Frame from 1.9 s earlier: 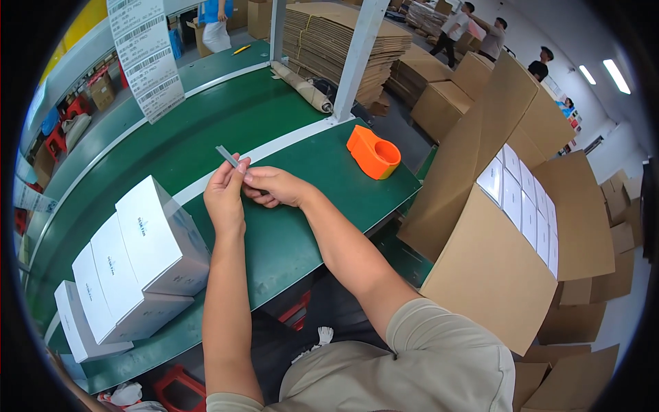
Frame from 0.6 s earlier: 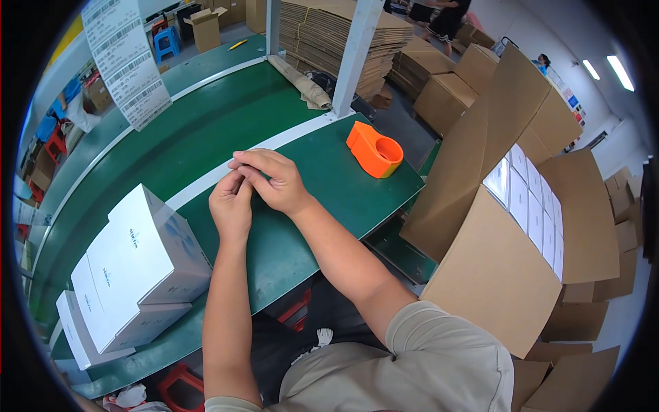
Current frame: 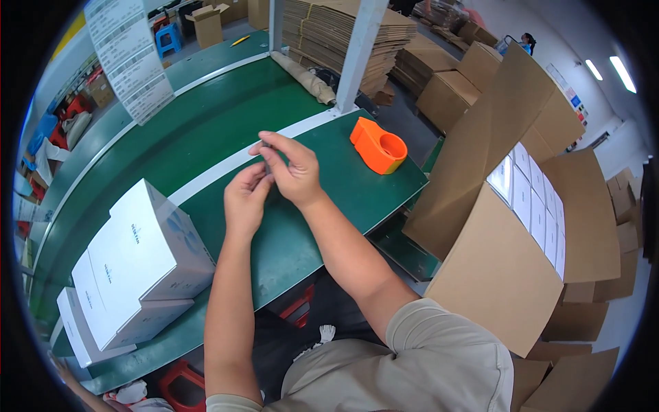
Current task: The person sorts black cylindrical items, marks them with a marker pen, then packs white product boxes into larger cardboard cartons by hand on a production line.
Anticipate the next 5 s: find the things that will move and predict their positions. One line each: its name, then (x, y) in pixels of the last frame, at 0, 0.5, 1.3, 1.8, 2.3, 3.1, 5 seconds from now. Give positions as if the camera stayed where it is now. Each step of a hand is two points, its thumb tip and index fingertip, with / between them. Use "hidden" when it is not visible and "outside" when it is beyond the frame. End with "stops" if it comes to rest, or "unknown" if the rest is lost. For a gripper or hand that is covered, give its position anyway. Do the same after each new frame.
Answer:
bundle of thin black ties: (266, 165) (293, 152) (283, 143) (359, 176) (371, 168) (361, 169) (373, 174)
left hand: (268, 175)/(268, 162) (292, 191)/(295, 187) (288, 180)/(288, 175) (310, 197)/(304, 178) (310, 201)/(306, 185) (306, 202)/(303, 189) unknown
right hand: (264, 151)/(261, 131) (295, 125)/(305, 104) (286, 174)/(291, 168) (378, 193)/(381, 190) (389, 182)/(391, 179) (382, 184)/(384, 178) unknown

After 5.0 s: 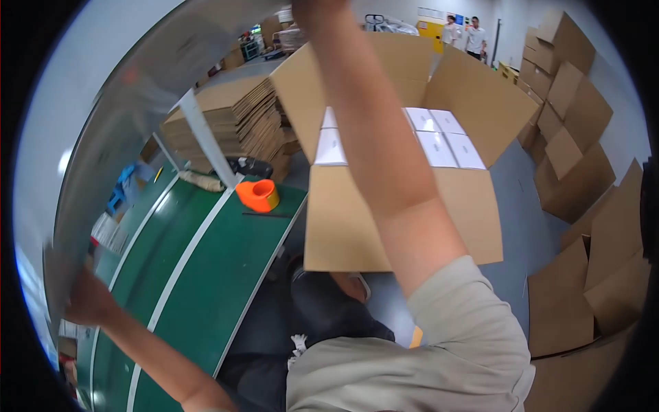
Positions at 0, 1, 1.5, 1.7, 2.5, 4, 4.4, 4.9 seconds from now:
bundle of thin black ties: (266, 214) (266, 214) (266, 214) (266, 214) (266, 214) (268, 213) (265, 220) (259, 233)
row of white product boxes: (139, 93) (395, 75) (396, 85) (395, 89) (393, 103) (338, 129) stops
left hand: (71, 271)/(62, 258) (312, 69)/(318, 71) (320, 70)/(327, 80) (329, 75)/(331, 87) (381, 144)/(382, 118) (233, 252)/(233, 250) (232, 250)/(233, 248) (246, 248)/(243, 239)
right hand: outside (469, 84)/(457, 81) (460, 82)/(455, 87) (454, 84)/(453, 88) (421, 108)/(422, 108) (291, 215)/(292, 211) (291, 217)/(291, 215) (290, 233)/(287, 227)

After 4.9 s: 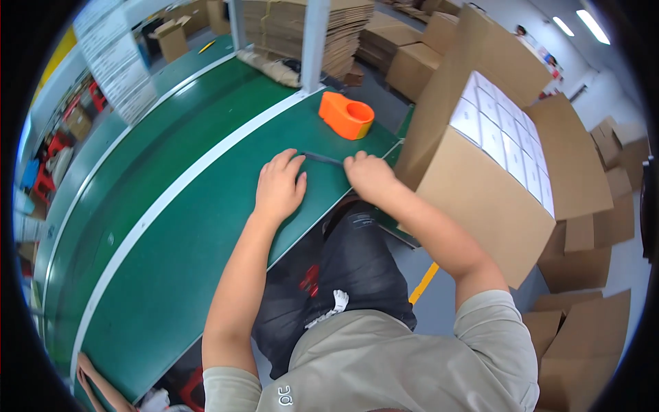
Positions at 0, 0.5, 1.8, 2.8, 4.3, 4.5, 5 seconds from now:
bundle of thin black ties: (324, 160) (338, 183) (239, 168) (243, 170) (237, 165) (232, 165) (219, 171)
left hand: (306, 173)/(305, 160) (331, 187)/(331, 176) (226, 176)/(223, 174) (239, 173)/(242, 173) (236, 181)/(233, 179) (231, 183)/(229, 179) (228, 178)/(226, 172)
right hand: (358, 174)/(358, 167) (353, 195)/(355, 188) (247, 162)/(244, 156) (247, 153)/(247, 153) (242, 160)/(238, 154) (237, 165)/(232, 161) (231, 173)/(227, 164)

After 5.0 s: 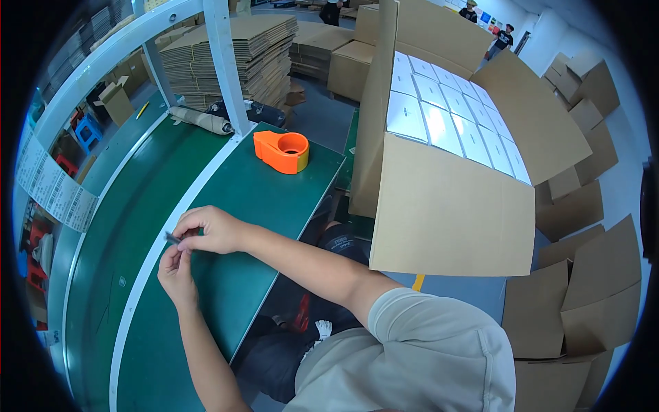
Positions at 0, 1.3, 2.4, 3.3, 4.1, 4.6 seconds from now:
bundle of thin black ties: (177, 242) (191, 233) (193, 218) (207, 209) (195, 208) (196, 208)
left hand: (187, 248)/(184, 242) (205, 248)/(202, 245) (202, 247)/(198, 246) (211, 242)/(211, 236) (210, 242)/(211, 238) (213, 243)/(214, 240)
right hand: (184, 247)/(178, 239) (203, 247)/(201, 240) (201, 241)/(202, 237) (208, 235)/(207, 233) stops

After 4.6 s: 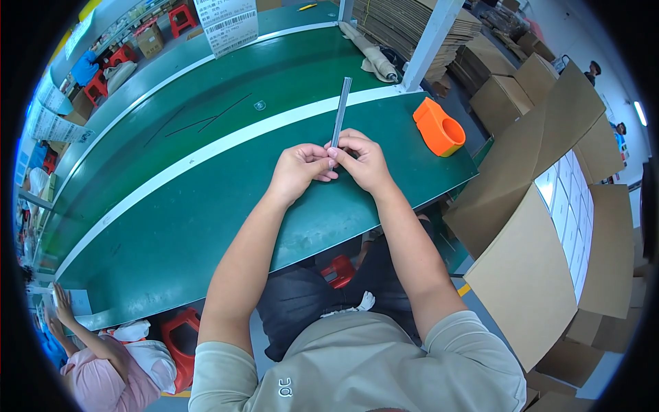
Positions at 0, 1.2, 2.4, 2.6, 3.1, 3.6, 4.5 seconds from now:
bundle of thin black ties: (340, 117) (313, 137) (292, 88) stops
single thin black tie: (166, 123) (166, 123) (166, 123) (166, 123) (166, 123) (166, 123) (206, 98)
single thin black tie: (192, 125) (192, 125) (221, 103) (246, 92) (263, 92) (266, 92) (211, 97)
single thin black tie: (224, 112) (224, 112) (224, 112) (224, 112) (270, 75) (267, 78) (222, 86)
left hand: (332, 158)/(332, 156) (319, 147)/(321, 143) (218, 108)/(212, 110) (241, 96)/(237, 98) (261, 96)/(258, 98) (260, 98)/(257, 99) (203, 104)/(199, 106)
right hand: (331, 151)/(329, 148) (326, 155)/(324, 150) (295, 99)/(290, 104) stops

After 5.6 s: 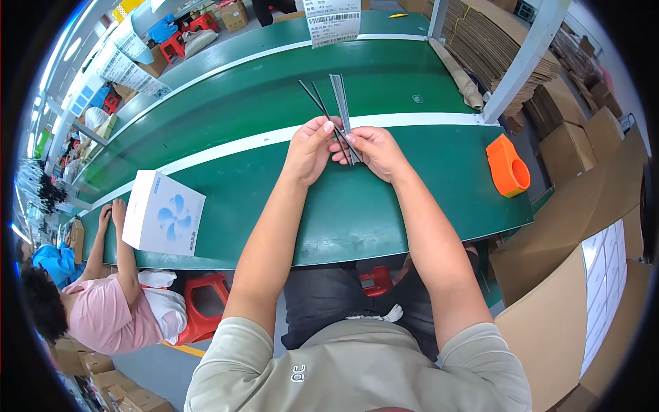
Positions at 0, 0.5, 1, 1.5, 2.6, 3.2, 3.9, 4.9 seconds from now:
bundle of thin black ties: (345, 117) (341, 124) (342, 122) (342, 127) (336, 138) (317, 131) (311, 128) (317, 125)
single thin black tie: (329, 122) (303, 118) (315, 112) (313, 118) hidden hidden hidden hidden
single thin black tie: (325, 115) (329, 119) (336, 117) (340, 125) hidden hidden hidden hidden
single thin black tie: (325, 115) (326, 118) (333, 117) (337, 124) hidden hidden hidden hidden
left hand: (330, 123)/(335, 125) (331, 126)/(332, 127) (334, 128)/(335, 121) (340, 133)/(340, 124) (332, 130)/(334, 105) (303, 112)/(293, 94) (285, 108)/(280, 95) (288, 108)/(282, 97)
right hand: (349, 135)/(336, 138) (347, 140)/(336, 142) (343, 141)/(335, 142) (341, 145)/(335, 146) (337, 153)/(333, 152) (336, 154)/(330, 154) (340, 145)/(334, 149) (343, 144)/(341, 138)

